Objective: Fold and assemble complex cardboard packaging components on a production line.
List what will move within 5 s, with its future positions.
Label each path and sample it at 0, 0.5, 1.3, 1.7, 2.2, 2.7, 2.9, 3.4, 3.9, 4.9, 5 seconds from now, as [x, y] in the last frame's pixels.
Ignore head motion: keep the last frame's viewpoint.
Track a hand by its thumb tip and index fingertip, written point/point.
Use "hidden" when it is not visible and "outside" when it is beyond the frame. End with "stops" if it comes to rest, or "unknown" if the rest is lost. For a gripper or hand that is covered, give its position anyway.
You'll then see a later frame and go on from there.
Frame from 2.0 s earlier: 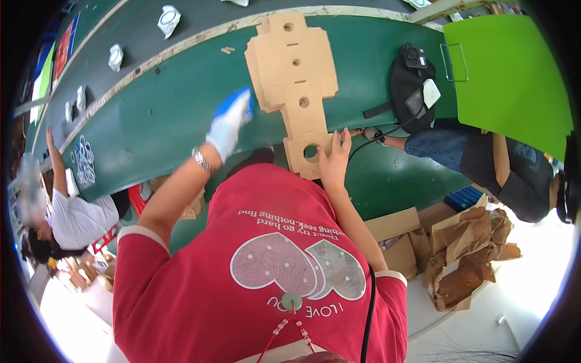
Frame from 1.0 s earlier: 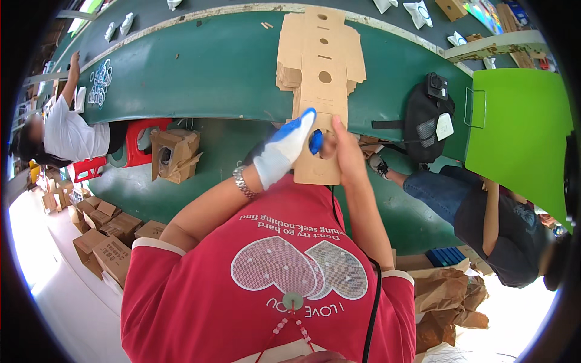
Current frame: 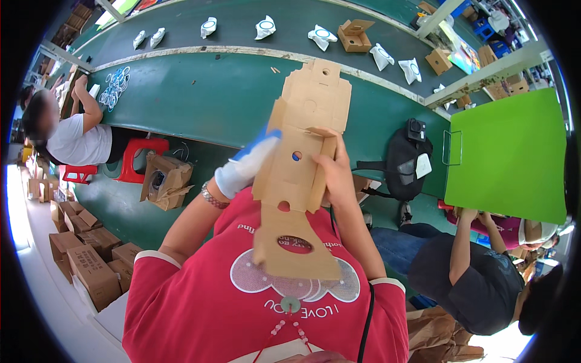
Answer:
brown die-cut cardboard box: [296, 168] [305, 184] [303, 194] [301, 195] [302, 199] [323, 122] [299, 111] [308, 161] [291, 201] [302, 210] [296, 204]
left hand: [277, 142]/[287, 124] [285, 149]/[294, 122] [288, 151]/[298, 133] [304, 167]/[301, 146] [305, 159]/[305, 150] [309, 170]/[310, 108] [301, 149]/[301, 114] [289, 152]/[313, 143] [284, 174]/[295, 161] [297, 174]/[298, 164] [296, 165]/[297, 154]
right hand: [316, 154]/[321, 126] [341, 141]/[326, 140] [351, 146]/[314, 147] [315, 171]/[314, 155] [317, 160]/[321, 148] [337, 140]/[335, 145] [321, 148]/[328, 131] [354, 172]/[350, 145] [318, 173]/[308, 167] [310, 173]/[310, 174] [301, 175]/[305, 174]

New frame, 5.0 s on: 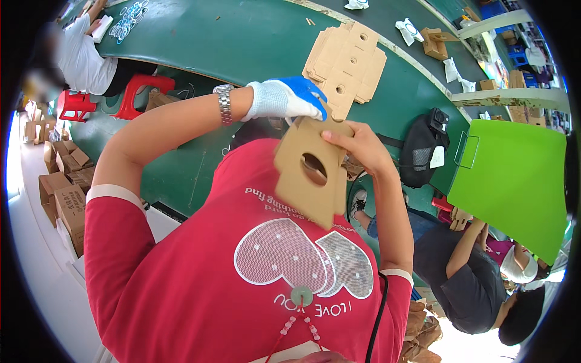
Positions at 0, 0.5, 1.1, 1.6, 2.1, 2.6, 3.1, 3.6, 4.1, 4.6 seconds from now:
brown die-cut cardboard box: [313, 162] [335, 85] [347, 87] [330, 109] [326, 113] [322, 111] [328, 107] [334, 107] [357, 94] [397, 9]
left hand: [324, 119]/[324, 109] [310, 126]/[308, 78] [345, 115]/[342, 76] [313, 115]/[325, 84] [305, 107]/[329, 94] [306, 104]/[322, 99] [316, 105]/[316, 100] [322, 107]/[330, 84] [316, 102]/[312, 92] [350, 2]/[343, 3]
right hand: [327, 131]/[328, 132] [342, 100]/[352, 104] [346, 105]/[355, 105] [329, 105]/[335, 100] [330, 102]/[333, 99] [330, 105]/[335, 101] [349, 101]/[341, 94] [339, 114]/[344, 105] [345, 102]/[357, 96] [336, 128]/[355, 130]

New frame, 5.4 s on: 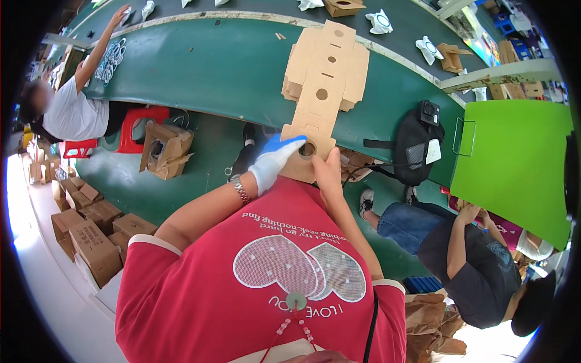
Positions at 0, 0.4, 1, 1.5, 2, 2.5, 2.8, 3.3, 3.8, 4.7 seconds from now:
brown die-cut cardboard box: [325, 80] [344, 72] [317, 127] [301, 153] [308, 163] [308, 155] [305, 168] [303, 178] [339, 92] [306, 165]
left hand: [302, 140]/[308, 136] [298, 105]/[312, 99] [293, 131]/[300, 126] [271, 89]/[297, 74] [304, 103]/[324, 104] [297, 106]/[303, 96] [297, 117]/[306, 114] [307, 137]/[300, 128] [312, 155]/[316, 100] [286, 133]/[302, 125]
right hand: [311, 152]/[319, 144] [348, 117]/[334, 126] [363, 109]/[349, 90] [324, 146]/[337, 112] [349, 130]/[333, 124] [344, 118]/[337, 121] [354, 127]/[340, 135] [318, 140]/[325, 128] [332, 122]/[333, 128] [334, 149]/[323, 137]

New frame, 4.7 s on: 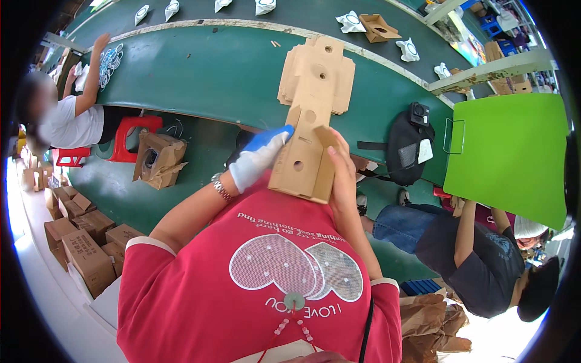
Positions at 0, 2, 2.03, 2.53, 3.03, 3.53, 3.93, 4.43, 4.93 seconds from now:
brown die-cut cardboard box: [305, 162] [313, 103] [320, 104] [310, 109] [291, 134] [296, 135] [300, 129] [338, 40] hidden
left hand: [285, 132]/[299, 125] [318, 127]/[304, 76] [325, 127]/[317, 75] [323, 128]/[307, 84] [286, 122]/[295, 108] [291, 126]/[292, 114] [292, 127]/[288, 110] [320, 43]/[320, 43] [267, 111]/[268, 111]
right hand: [331, 146]/[320, 136] [321, 116]/[328, 110] [321, 116]/[328, 110] [319, 115]/[329, 112] [300, 118]/[303, 115] [305, 133]/[307, 116] [312, 124]/[314, 114] [339, 125]/[342, 128] [315, 156]/[332, 144]

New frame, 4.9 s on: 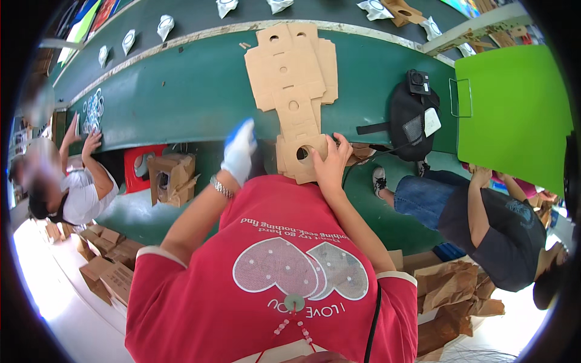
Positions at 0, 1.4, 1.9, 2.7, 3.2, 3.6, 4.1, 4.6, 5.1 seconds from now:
brown die-cut cardboard box: [289, 89] [255, 219] [219, 253] [147, 208] [104, 220] [120, 219] [131, 114] [119, 137] [186, 179]
left hand: [252, 122]/[255, 118] [273, 143]/[266, 124] [248, 128]/[264, 121] [221, 121]/[229, 113] [241, 131]/[249, 121] [249, 136]/[246, 130] [246, 138]/[246, 87] [234, 112]/[248, 95] [226, 137]/[239, 116]
right hand: [314, 153]/[329, 137] [318, 124]/[322, 94] [294, 136]/[288, 115] [271, 118]/[261, 129] [262, 139]/[258, 130] [265, 139]/[266, 126] [287, 97]/[296, 98] [256, 147]/[289, 103] [280, 137]/[270, 127]

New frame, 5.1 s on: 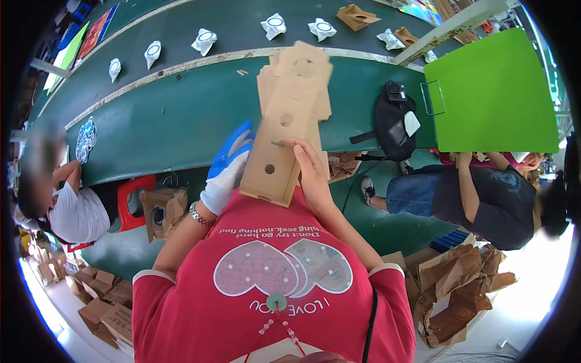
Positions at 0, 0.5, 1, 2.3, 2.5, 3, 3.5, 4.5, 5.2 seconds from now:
brown die-cut cardboard box: [274, 163] [264, 173] [276, 181] [292, 110] [284, 131] [289, 128] [295, 130] [291, 141] [293, 146]
left hand: [247, 153]/[253, 135] [239, 141]/[237, 132] [247, 150]/[257, 148] [250, 147]/[243, 122] [279, 164]/[265, 120] [297, 152]/[292, 108] [304, 150]/[296, 110] [283, 144]/[288, 113] [287, 136]/[285, 125]
right hand: [297, 150]/[285, 142] [279, 135]/[280, 134] [291, 134]/[279, 144] [304, 117]/[314, 123] [300, 132]/[312, 132] [301, 134]/[312, 131] [310, 136]/[316, 133] [304, 132]/[306, 128] [304, 140]/[302, 123]

